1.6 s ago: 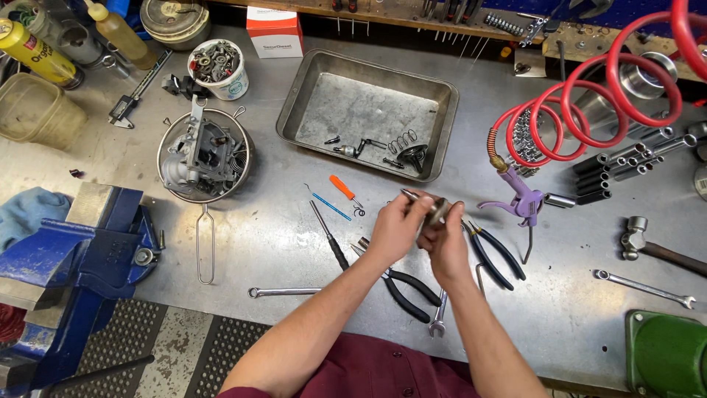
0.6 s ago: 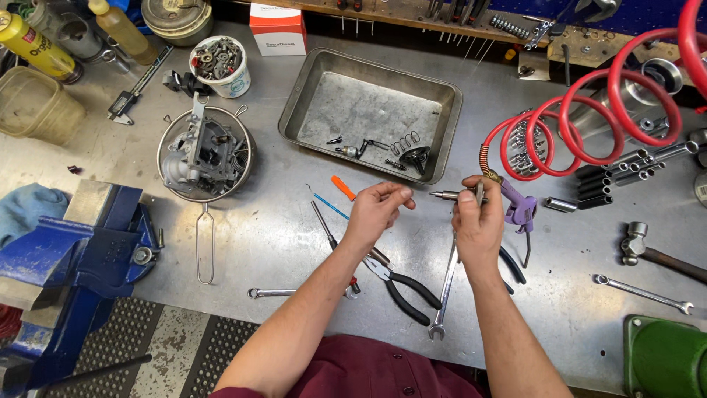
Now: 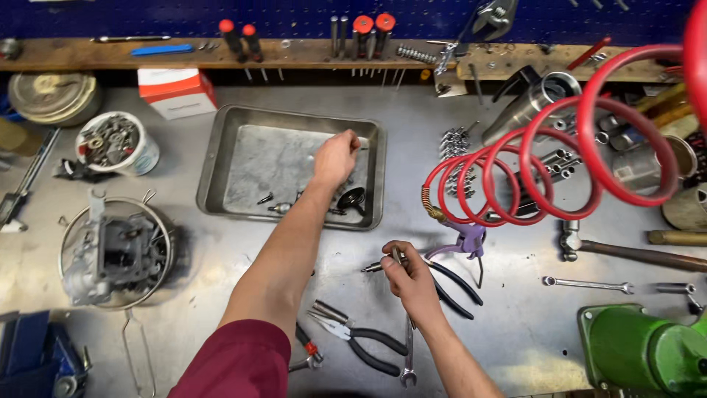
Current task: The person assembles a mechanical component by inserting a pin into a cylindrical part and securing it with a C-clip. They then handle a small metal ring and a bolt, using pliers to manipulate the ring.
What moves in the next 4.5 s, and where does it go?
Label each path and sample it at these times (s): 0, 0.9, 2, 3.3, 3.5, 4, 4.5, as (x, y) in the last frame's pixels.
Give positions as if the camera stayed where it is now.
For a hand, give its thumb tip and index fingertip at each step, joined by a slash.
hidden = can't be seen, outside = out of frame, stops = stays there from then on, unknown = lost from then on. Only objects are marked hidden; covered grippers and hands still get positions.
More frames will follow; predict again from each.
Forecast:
metal pin tool with round disc: (392, 260) (347, 270) (344, 277) (549, 290) (606, 197) (520, 20) (493, 29)
red coiled air hose with purple blow gun: (530, 177) (530, 177) (530, 177) (530, 177) (530, 159) (418, 26) (384, 25)
left hand: (355, 150)/(355, 146) (329, 270)/(343, 260) (316, 271)/(332, 268) (463, 286)/(476, 277) (569, 266)/(549, 222) (438, 141)/(413, 107) (412, 134)/(394, 112)
right hand: (386, 256)/(386, 248) (349, 264)/(338, 254) (393, 255)/(390, 241) (547, 287)/(555, 267) (613, 198)/(645, 186) (507, 28)/(519, 4) (475, 33)/(500, 21)

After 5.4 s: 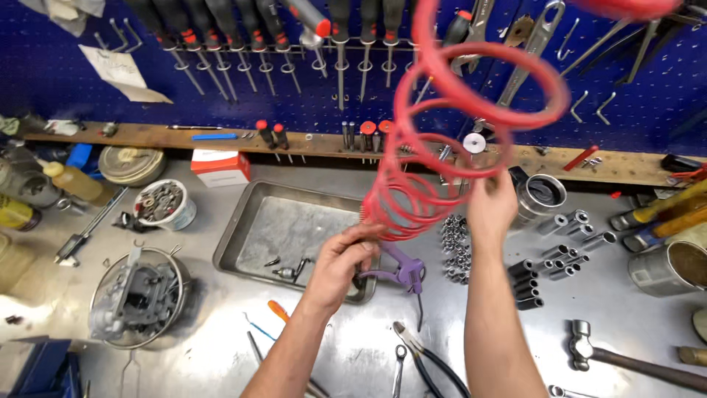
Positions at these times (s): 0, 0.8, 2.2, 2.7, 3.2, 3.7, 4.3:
small dark cylindrical part: hidden (302, 363) (339, 343) (351, 345) (349, 351) (350, 356) (354, 350)
red coiled air hose with purple blow gun: (431, 166) (419, 291) stops
left hand: (374, 243)/(383, 231) (293, 383)/(293, 330) (319, 333)/(335, 330) (312, 333)/(323, 328) (317, 335)/(327, 333) (319, 339)/(329, 337) (328, 346)/(339, 349)
right hand: (464, 175)/(481, 166) (325, 356)/(315, 338) (342, 347)/(345, 330) (357, 347)/(356, 337) (350, 350)/(352, 341) (347, 351)/(355, 349) (360, 337)/(357, 351)

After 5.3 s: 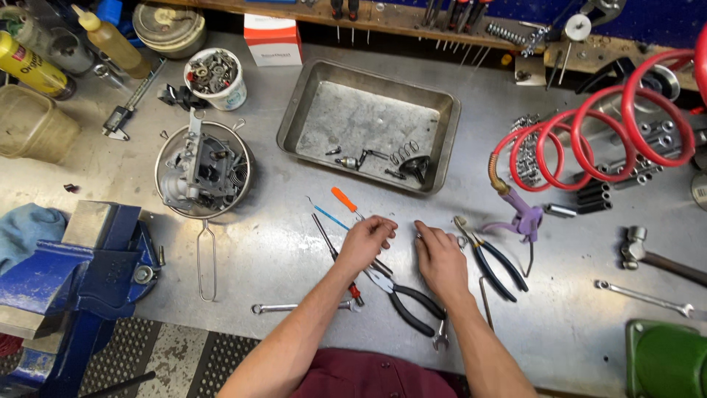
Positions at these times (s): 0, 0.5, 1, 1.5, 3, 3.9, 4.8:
small dark cylindrical part: (419, 234) (435, 228) (425, 228) (409, 227) (427, 226) (401, 241) (412, 233)
left hand: (388, 225)/(395, 226) (403, 232)/(410, 229) (414, 231)/(420, 235) (390, 220)/(397, 218) (380, 227)/(386, 226) (380, 227)/(386, 226) (410, 245)/(409, 232)
right hand: (418, 241)/(416, 223) (441, 232)/(434, 214) (426, 236)/(428, 216) (412, 239)/(407, 224) (424, 222)/(418, 217) (407, 228)/(410, 230) (417, 237)/(416, 228)

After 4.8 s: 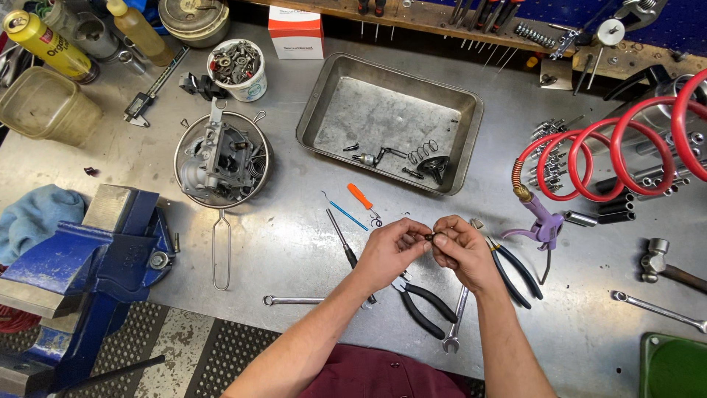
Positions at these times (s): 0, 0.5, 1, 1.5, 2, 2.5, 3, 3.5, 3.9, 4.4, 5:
small dark cylindrical part: (431, 235) (445, 224) (452, 221) (439, 223) (429, 232) (446, 218) (448, 222) (424, 241) (414, 242) (425, 233) (431, 235)
left hand: (429, 247)/(429, 234) (417, 236)/(421, 222) (394, 230)/(403, 226) (388, 236)/(400, 230) (386, 236)/(400, 232) (393, 239)/(408, 233) (425, 230)/(431, 227) (386, 217)/(393, 216) (385, 218)/(393, 217) (409, 224)/(416, 230) (421, 233)/(421, 233)
right hand: (435, 240)/(435, 231) (448, 231)/(453, 215) (476, 219)/(481, 214) (437, 229)/(441, 222) (446, 221)/(450, 213) (455, 222)/(453, 206) (460, 226)/(462, 211) (427, 243)/(430, 236) (419, 247)/(425, 244) (434, 236)/(441, 227) (440, 236)/(447, 229)

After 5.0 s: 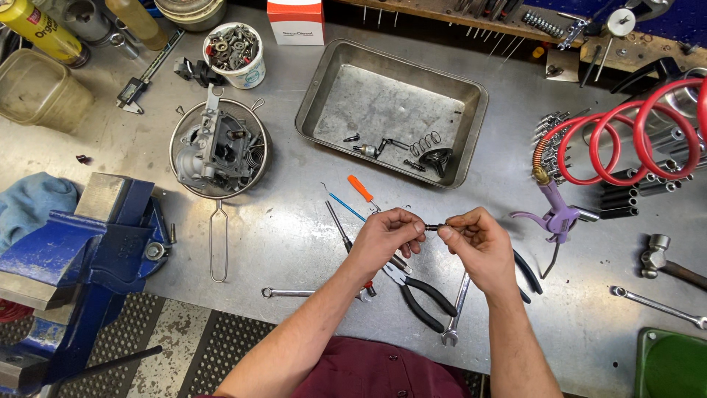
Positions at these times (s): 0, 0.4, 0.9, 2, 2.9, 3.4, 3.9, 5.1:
small dark cylindrical part: (433, 228) (433, 229) (435, 229) (441, 238) (423, 231) (417, 232) (423, 222) (420, 225)
left hand: (423, 226)/(422, 226) (423, 229)/(425, 231) (425, 233)/(423, 232) (399, 220)/(407, 216) (382, 217)/(394, 213) (386, 217)/(397, 213) (412, 224)/(412, 218) (422, 230)/(425, 221)
right hand: (442, 230)/(450, 222) (443, 230)/(450, 222) (447, 226)/(452, 218) (440, 228)/(444, 234) (447, 219)/(443, 219) (424, 228)/(425, 223) (433, 224)/(434, 216) (454, 239)/(449, 231)

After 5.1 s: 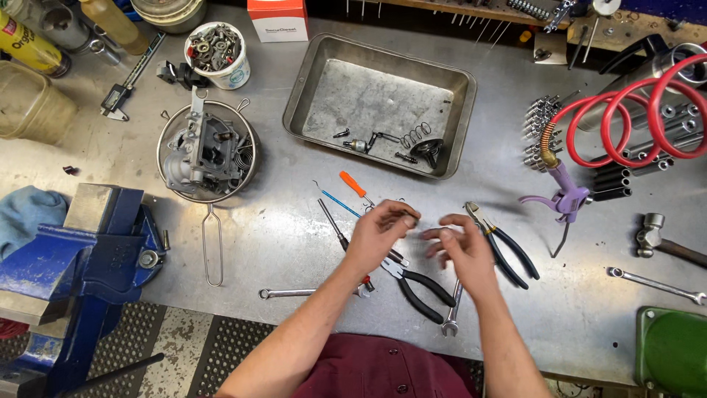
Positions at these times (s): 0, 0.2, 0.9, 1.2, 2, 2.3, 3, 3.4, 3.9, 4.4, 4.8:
small dark cylindrical part: (413, 216) (378, 198) (355, 200) (382, 208) (409, 218) (415, 222) (424, 215) (422, 218) (424, 223) (428, 215) (414, 220)
diagonal cutting pliers with dark blue handles: (497, 241) (488, 230) (494, 233) (479, 249) (486, 235) (498, 254) stops
left hand: (415, 221)/(417, 212) (384, 211)/(383, 202) (355, 206)/(356, 199) (382, 215)/(382, 206) (412, 230)/(414, 217) (417, 227)/(416, 216) (365, 211)/(372, 202) (407, 222)/(407, 210) (410, 229)/(410, 221) (414, 220)/(413, 217) (375, 204)/(374, 205)
right hand: (448, 228)/(443, 221) (482, 242)/(492, 233) (492, 250)/(499, 244) (475, 259)/(472, 251) (467, 250)/(483, 237) (428, 229)/(426, 217) (426, 223)/(430, 221) (431, 225)/(434, 213) (429, 229)/(434, 216) (433, 219)/(439, 207) (443, 212)/(444, 205)

